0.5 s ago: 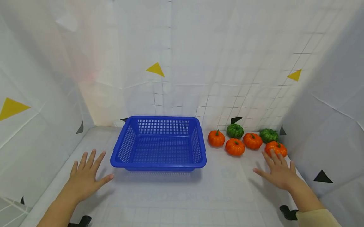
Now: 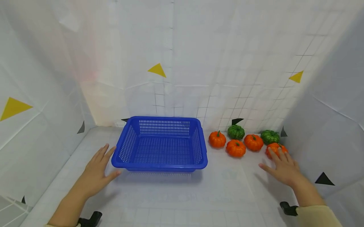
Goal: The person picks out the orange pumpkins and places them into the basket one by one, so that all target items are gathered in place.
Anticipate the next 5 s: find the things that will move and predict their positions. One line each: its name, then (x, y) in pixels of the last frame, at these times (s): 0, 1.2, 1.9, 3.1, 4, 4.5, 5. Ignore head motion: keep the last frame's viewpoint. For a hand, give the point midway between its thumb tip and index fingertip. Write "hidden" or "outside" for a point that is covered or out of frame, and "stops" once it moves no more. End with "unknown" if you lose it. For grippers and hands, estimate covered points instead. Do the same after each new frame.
orange pumpkin: (276, 151) (276, 151) (276, 151) (276, 152) (276, 152) (272, 149) (262, 145)
right hand: (269, 156) (282, 149) (285, 148) (285, 151) (285, 151) (280, 147) (269, 143)

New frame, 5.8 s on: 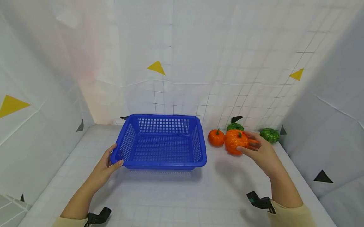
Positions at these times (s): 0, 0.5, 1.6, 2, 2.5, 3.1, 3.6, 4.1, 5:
orange pumpkin: (237, 141) (216, 139) (172, 136) (160, 139) (147, 144) (141, 148) (141, 152) stops
right hand: (244, 139) (224, 137) (177, 134) (165, 137) (151, 141) (144, 145) (147, 149) (147, 150) (153, 144)

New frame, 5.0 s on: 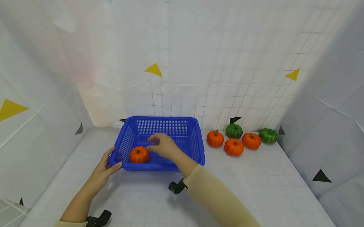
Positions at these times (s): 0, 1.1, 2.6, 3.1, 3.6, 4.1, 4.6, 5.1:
right hand: (151, 145) (181, 144) (239, 140) (244, 143) (243, 144) stops

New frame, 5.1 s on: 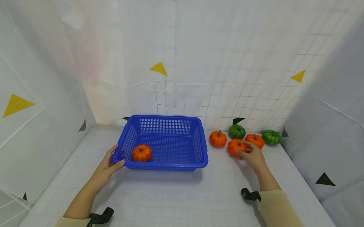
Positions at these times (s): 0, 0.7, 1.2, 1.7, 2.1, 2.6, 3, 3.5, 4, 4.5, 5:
orange pumpkin: (237, 148) (238, 145) (236, 143) (231, 139) (223, 135) (209, 130) (197, 126) (179, 125) (168, 127) (164, 132) (162, 139)
right hand: (244, 146) (245, 143) (243, 141) (238, 137) (230, 133) (217, 128) (204, 123) (185, 123) (173, 124) (168, 129) (166, 135)

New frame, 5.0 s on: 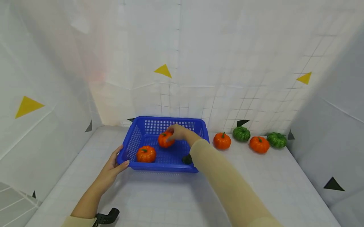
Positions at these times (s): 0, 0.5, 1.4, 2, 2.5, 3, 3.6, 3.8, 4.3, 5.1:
right hand: (170, 136) (170, 137) (171, 130) (182, 130) (192, 133) (205, 136) (219, 141) (223, 142) (230, 142) (232, 138)

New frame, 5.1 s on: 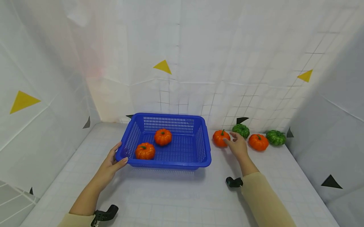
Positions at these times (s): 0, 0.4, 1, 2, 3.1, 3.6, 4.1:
orange pumpkin with long stem: (221, 139) (221, 139) (221, 138) (222, 133) (195, 138) (183, 144) (178, 147)
right hand: (231, 135) (230, 135) (229, 136) (230, 130) (203, 134) (190, 139) (183, 143)

